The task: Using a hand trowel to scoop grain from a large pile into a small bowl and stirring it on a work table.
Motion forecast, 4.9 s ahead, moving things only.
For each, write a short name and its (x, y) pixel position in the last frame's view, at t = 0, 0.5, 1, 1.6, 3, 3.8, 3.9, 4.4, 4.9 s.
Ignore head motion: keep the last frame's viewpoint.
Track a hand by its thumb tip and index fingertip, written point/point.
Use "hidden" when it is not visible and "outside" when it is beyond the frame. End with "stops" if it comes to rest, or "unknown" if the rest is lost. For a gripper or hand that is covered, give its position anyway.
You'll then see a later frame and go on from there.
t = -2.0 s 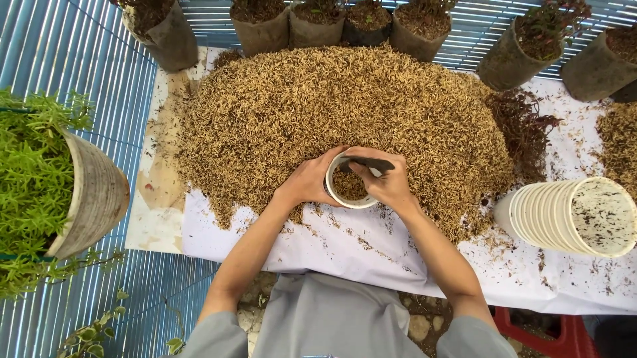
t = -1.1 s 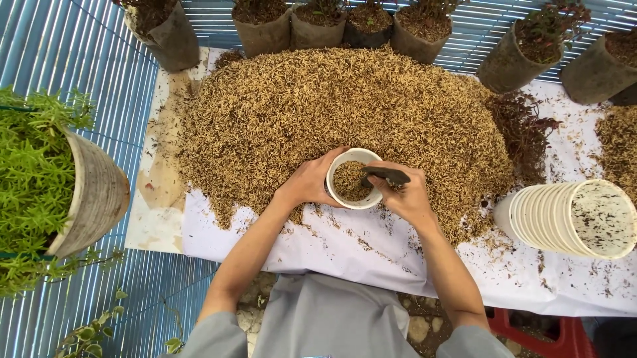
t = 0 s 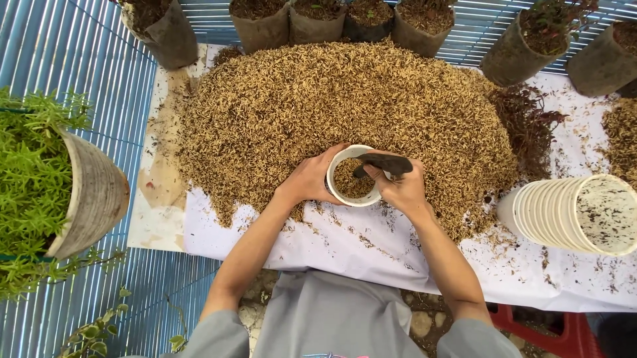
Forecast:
dark metal hand trowel: (380, 163) (381, 156) (400, 95) (401, 111) (369, 166) (382, 164) (379, 175) (399, 97) (410, 113)
right hand: (367, 165)/(363, 162) (365, 158)/(364, 150) (416, 114)/(409, 100) (415, 115)/(417, 113) (350, 171)/(348, 169) (367, 166)/(363, 160) (363, 179)/(360, 173) (409, 115)/(420, 106) (429, 122)/(433, 127)

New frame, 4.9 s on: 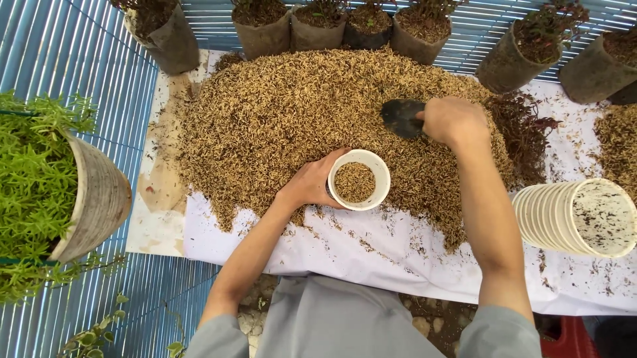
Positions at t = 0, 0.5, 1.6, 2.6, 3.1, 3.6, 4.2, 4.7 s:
dark metal hand trowel: (409, 118) (387, 120) (393, 158) (379, 197) (362, 176) (367, 161) (393, 173) (384, 182)
right hand: (427, 127)/(432, 132) (399, 121)/(400, 130) (413, 163)/(410, 162) (363, 196)/(353, 191) (348, 176)/(341, 172) (357, 158)/(350, 157) (376, 168)/(369, 167) (371, 182)/(365, 182)

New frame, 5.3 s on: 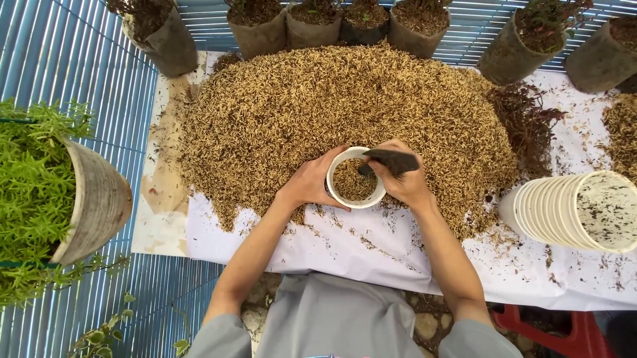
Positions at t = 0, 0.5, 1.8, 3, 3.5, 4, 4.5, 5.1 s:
dark metal hand trowel: (386, 161) (388, 172) (379, 170) (396, 169) (392, 169) (384, 175) (386, 176) (361, 189)
right hand: (368, 159)/(365, 157) (372, 171)/(369, 162) (370, 166)/(364, 161) (386, 168)/(376, 162) (382, 165)/(373, 160) (376, 173)/(369, 168) (373, 176)/(365, 173) (349, 187)/(343, 183)

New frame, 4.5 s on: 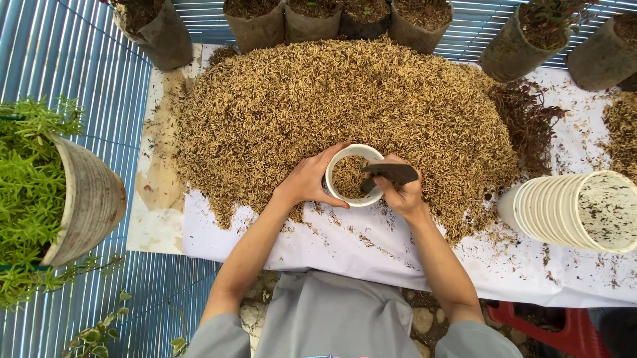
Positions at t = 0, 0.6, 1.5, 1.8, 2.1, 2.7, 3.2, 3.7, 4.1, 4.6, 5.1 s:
dark metal hand trowel: (386, 174) (361, 187) (359, 166) (365, 163) (379, 162) (383, 163) (374, 171) (385, 161) (383, 162) (374, 169) (372, 177)
right hand: (373, 174)/(365, 171) (350, 185)/(343, 181) (350, 163)/(346, 156) (361, 159)/(355, 151) (372, 158)/(366, 153) (380, 168)/(372, 168) (366, 173)/(358, 172) (377, 164)/(370, 163) (375, 160)/(366, 157) (367, 165)/(358, 162) (367, 174)/(355, 172)

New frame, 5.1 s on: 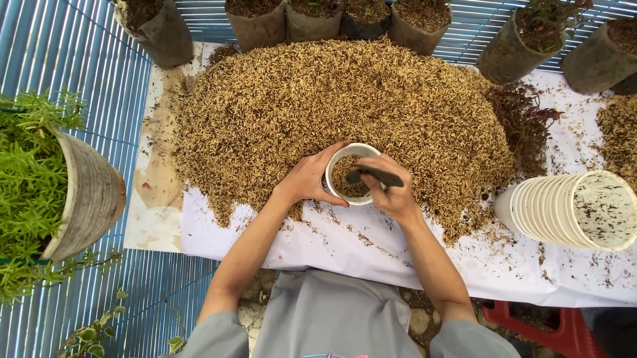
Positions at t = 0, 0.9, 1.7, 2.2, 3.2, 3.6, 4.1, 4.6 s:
dark metal hand trowel: (372, 175) (384, 166) (385, 158) (373, 159) (360, 181) (359, 170) (371, 157) (384, 151)
right hand: (367, 173)/(356, 170) (378, 166)/(371, 164) (379, 156)/(370, 153) (364, 157)/(356, 152) (352, 176)/(343, 172) (349, 168)/(343, 165) (362, 156)/(355, 153) (379, 151)/(374, 148)

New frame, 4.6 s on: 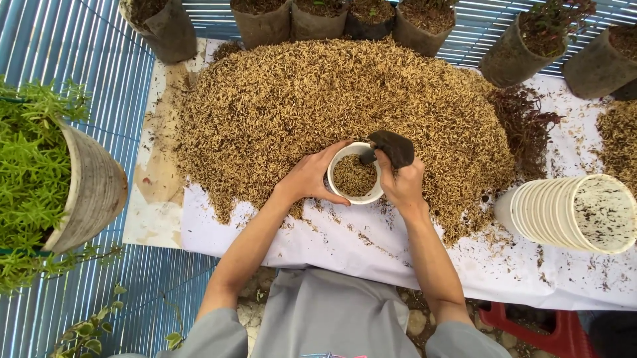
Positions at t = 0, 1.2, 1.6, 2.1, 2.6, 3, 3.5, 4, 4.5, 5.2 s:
dark metal hand trowel: (387, 150) (376, 170) (378, 160) (387, 159) (374, 174) (386, 164) (383, 161) (372, 171) stops
right hand: (382, 150)/(377, 147) (364, 165)/(355, 161) (373, 158)/(366, 155) (379, 161)/(374, 160) (364, 175)/(357, 172) (379, 163)/(369, 158) (379, 166)/(374, 165) (368, 172)/(363, 171) (371, 165)/(366, 163) (369, 166)/(361, 163)

